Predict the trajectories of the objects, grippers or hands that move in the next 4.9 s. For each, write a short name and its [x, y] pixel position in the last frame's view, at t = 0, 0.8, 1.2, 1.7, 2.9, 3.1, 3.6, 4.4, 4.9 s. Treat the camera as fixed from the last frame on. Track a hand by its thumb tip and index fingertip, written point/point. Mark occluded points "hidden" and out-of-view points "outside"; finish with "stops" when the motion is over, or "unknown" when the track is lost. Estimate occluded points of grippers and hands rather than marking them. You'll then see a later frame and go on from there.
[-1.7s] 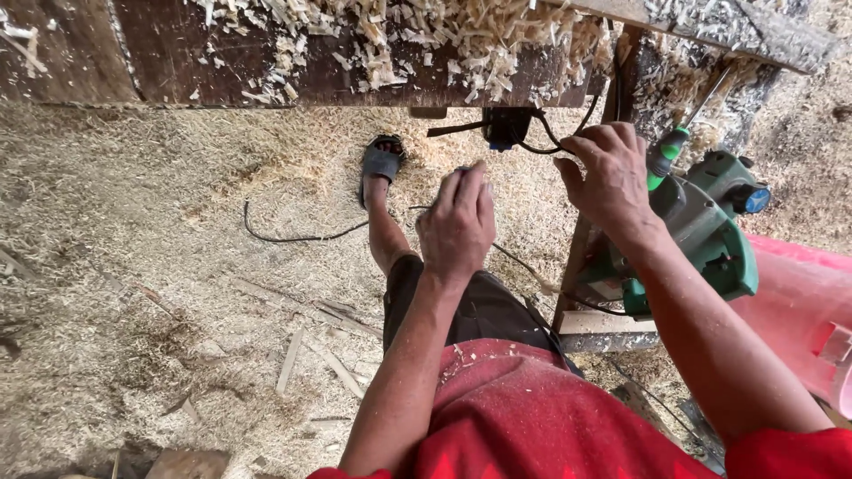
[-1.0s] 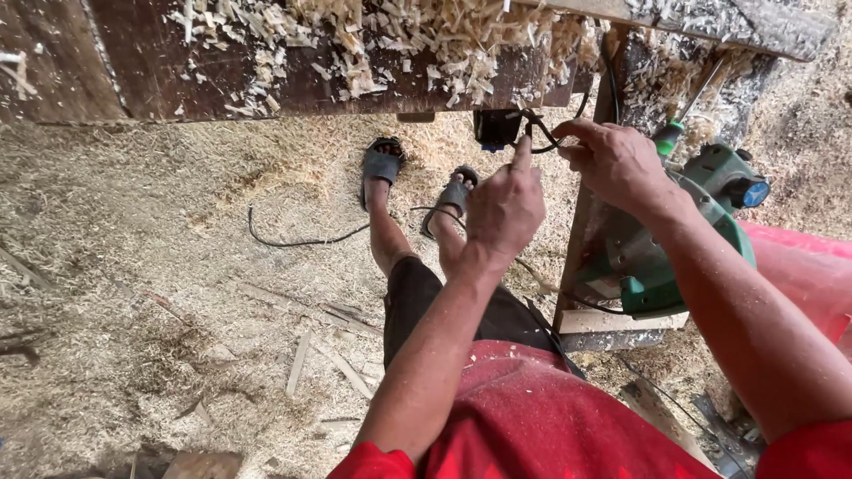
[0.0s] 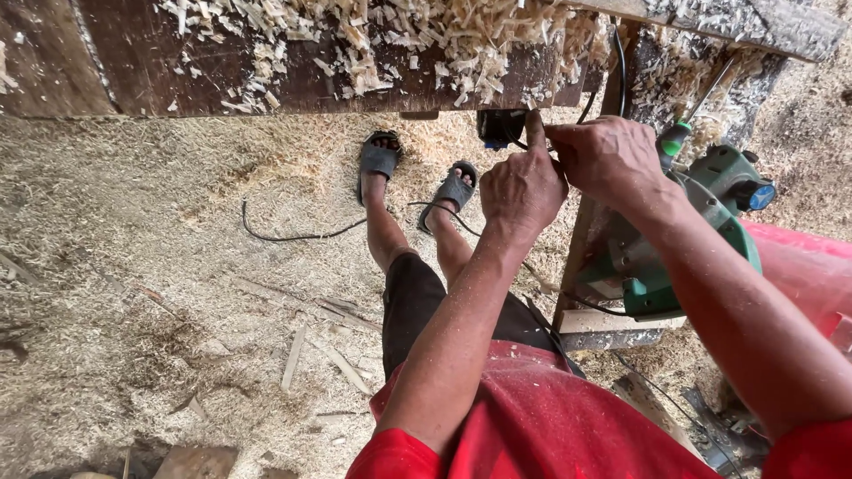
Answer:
black electrical cable: [550, 144] [555, 128] [551, 131] [534, 124] [538, 151] stops
left hand: [547, 165]/[523, 111] [542, 164]/[540, 178] [544, 154]/[540, 169] [527, 180]/[522, 177] [456, 170]/[455, 174] [494, 158]/[500, 146] [497, 134]/[507, 153] [489, 151]/[496, 147] [490, 146]/[499, 146]
right hand: [555, 145]/[541, 130] [557, 140]/[544, 127] [553, 133]/[548, 131] [531, 129]/[545, 130] [533, 119]/[539, 118] stops

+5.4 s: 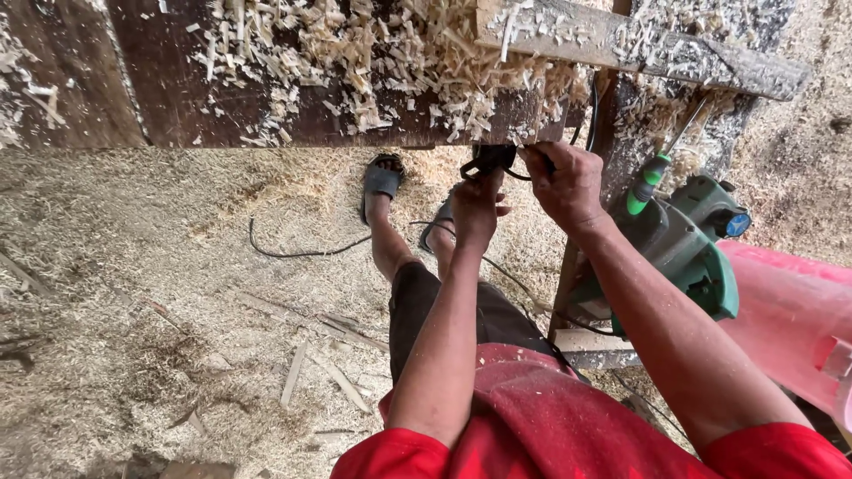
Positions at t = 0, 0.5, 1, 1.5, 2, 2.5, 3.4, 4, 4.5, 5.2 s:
black tape strip: [465, 169] [464, 168] [463, 166] [463, 165] [465, 164] [468, 158] [479, 159] [491, 159] [502, 158] [532, 179]
left hand: [497, 167]/[501, 168] [499, 167]/[506, 173] [498, 166]/[505, 176] [498, 167]/[505, 179] [501, 174]/[505, 175] [499, 154]/[519, 165] [502, 145]/[511, 150] [465, 148]/[454, 140] [501, 167]/[498, 186] [537, 208]/[540, 199]

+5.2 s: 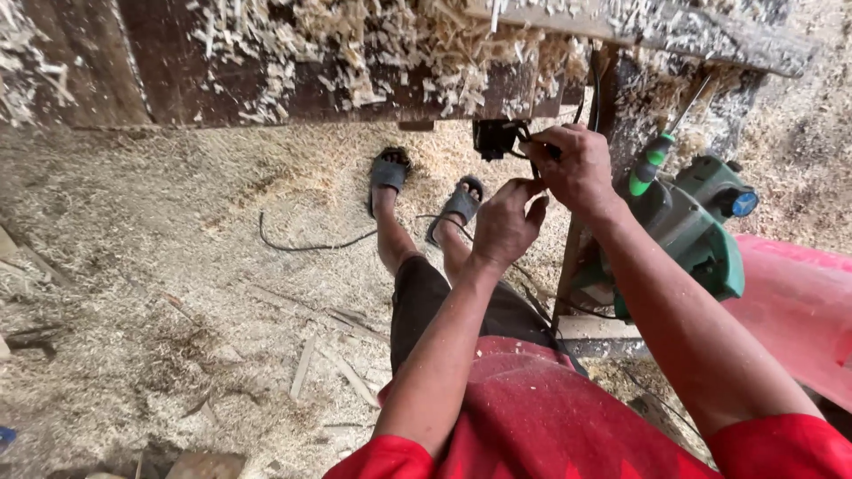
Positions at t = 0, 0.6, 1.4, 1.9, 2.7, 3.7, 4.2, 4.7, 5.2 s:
black electrical cable: [532, 154] [532, 159] [532, 162] [536, 164] [548, 166] stops
black tape strip: [534, 169] [488, 175] [448, 142] [448, 142] [448, 142] [448, 142] [448, 142] [514, 165] [506, 173]
left hand: [539, 198]/[542, 188] [486, 194]/[487, 186] [496, 239]/[499, 238] [484, 210]/[486, 195] [436, 266]/[435, 261] [422, 278]/[423, 272] [447, 198]/[441, 164] [508, 197]/[498, 204] [501, 197]/[496, 198]
right hand: [524, 147]/[529, 140] [531, 156]/[534, 149] [532, 149]/[537, 143] [532, 152]/[545, 150] [502, 154]/[493, 156] [505, 165]/[485, 151] [507, 157]/[485, 163] [504, 154]/[484, 170] [498, 157]/[485, 181]

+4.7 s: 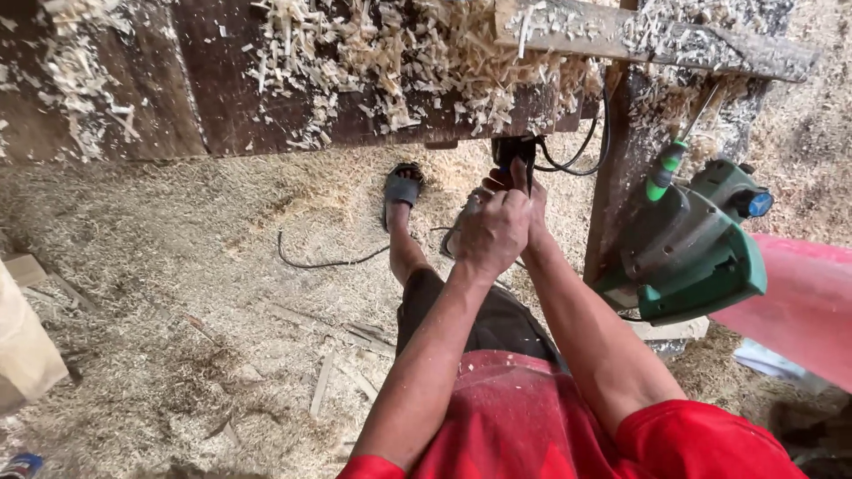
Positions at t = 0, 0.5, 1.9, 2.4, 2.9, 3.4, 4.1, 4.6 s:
black electrical cable: [560, 168] [560, 168] [560, 168] [560, 168] [577, 181] [574, 190] [572, 185] [632, 167]
black tape strip: [530, 173] [523, 181] [474, 163] [474, 163] [474, 163] [494, 193] [572, 205] [623, 192]
left hand: [526, 203]/[517, 210] [519, 203]/[514, 205] [469, 296]/[466, 276] [446, 326]/[428, 301] [444, 341]/[424, 315] [448, 329]/[427, 307] [558, 242]/[553, 241] [598, 217]/[580, 191]
right hand: [517, 164]/[497, 181] [511, 167]/[499, 191] [520, 175]/[502, 170] [534, 227]/[528, 225] [567, 181]/[577, 166] [575, 199]/[577, 191] [575, 187]/[579, 179] [657, 168]/[647, 165]

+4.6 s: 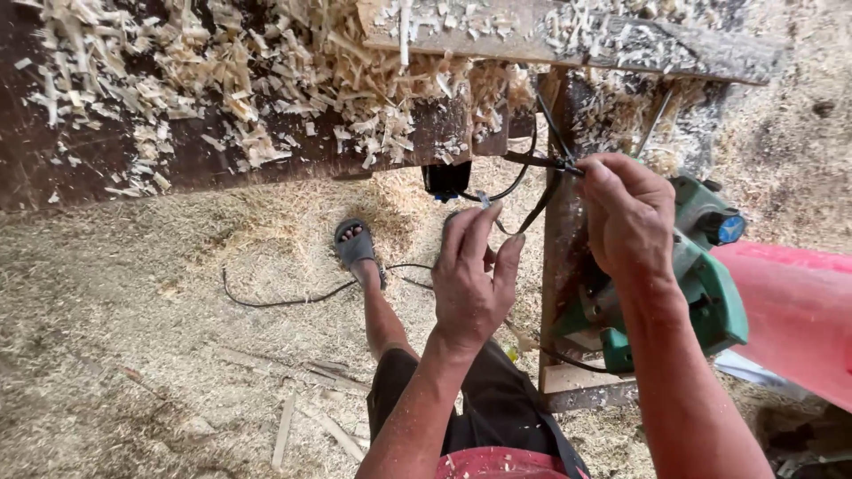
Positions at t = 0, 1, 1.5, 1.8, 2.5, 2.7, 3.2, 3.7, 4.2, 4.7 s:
green-handled screwdriver: [636, 154] [636, 154] [624, 161] [708, 184] [619, 214] [588, 227] [555, 225] [552, 227] [544, 206] [591, 55]
black electrical cable: [572, 168] [544, 175] [562, 114] [568, 116] [541, 146] [543, 150] [544, 160] [544, 160] [541, 157] [515, 102]
black tape strip: [538, 209] [530, 207] [588, 156] [593, 155] [562, 176] [569, 185] [573, 190] [575, 192] [572, 188] [432, 181]
left hand: [520, 238]/[498, 206] [527, 176]/[551, 167] [565, 127]/[584, 114] [595, 117]/[598, 108] [548, 128]/[558, 131] [546, 138]/[552, 146] [553, 137]/[556, 142] [556, 139]/[558, 140] [545, 138]/[551, 137] [508, 204]/[524, 197]
right hand: [594, 170]/[583, 166] [617, 215]/[602, 188] [602, 194]/[623, 205] [715, 230]/[722, 209] [622, 286]/[626, 223] [587, 288]/[580, 235] [552, 281]/[546, 231] [552, 278]/[546, 236] [540, 259]/[540, 213] [592, 162]/[603, 114]

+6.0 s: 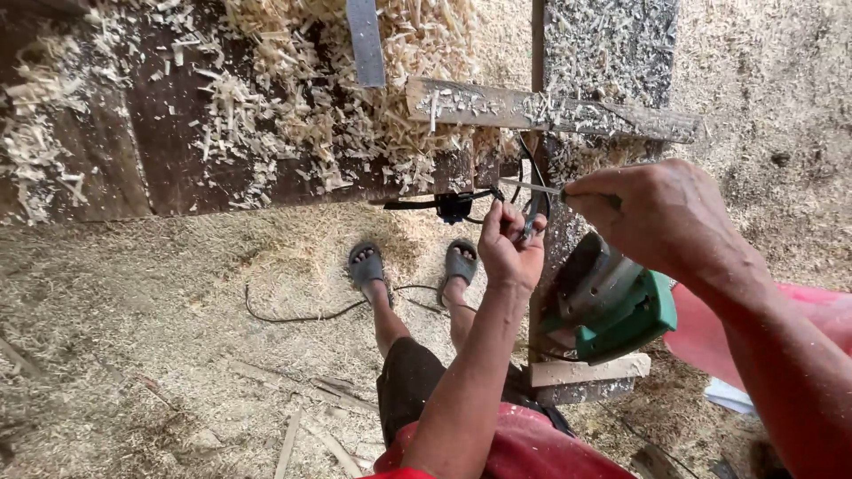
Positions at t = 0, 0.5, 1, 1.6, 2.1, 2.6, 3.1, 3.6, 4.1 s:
green-handled screwdriver: [566, 194] [550, 186] [543, 182] [508, 217] [573, 212] [562, 207] [549, 186] [544, 186] [541, 181]
black tape strip: [419, 204] [417, 209] [416, 207] [425, 226] [418, 186] [440, 179] [446, 179] [442, 175] [447, 179]
right hand: [574, 195]/[571, 191] [554, 190]/[552, 183] [551, 191]/[550, 181] [545, 219]/[552, 239] [584, 224]/[580, 209] [569, 216]/[569, 204] [560, 185]/[562, 203] [546, 189]/[549, 194] [548, 184]/[548, 188]

